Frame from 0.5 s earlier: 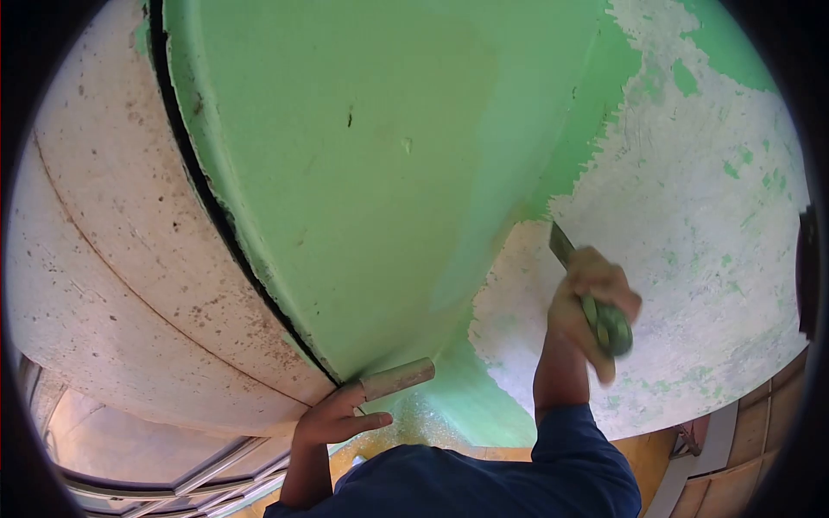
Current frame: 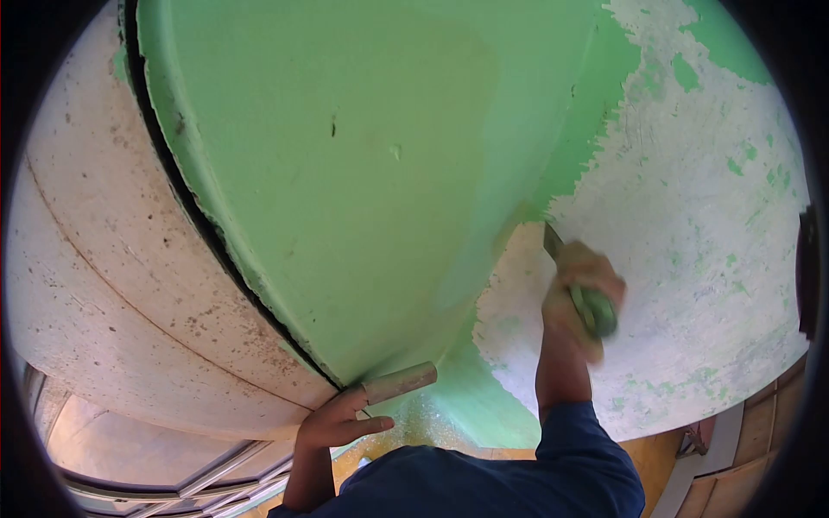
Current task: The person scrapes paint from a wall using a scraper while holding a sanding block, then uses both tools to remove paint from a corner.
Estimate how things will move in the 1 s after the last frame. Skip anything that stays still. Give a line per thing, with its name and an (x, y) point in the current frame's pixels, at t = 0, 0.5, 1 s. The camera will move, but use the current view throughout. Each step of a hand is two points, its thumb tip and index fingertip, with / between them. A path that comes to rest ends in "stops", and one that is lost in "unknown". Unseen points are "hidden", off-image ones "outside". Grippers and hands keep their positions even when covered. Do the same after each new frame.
right hand: (584, 370)/(586, 276) (582, 336)/(583, 269) (581, 315)/(581, 267)

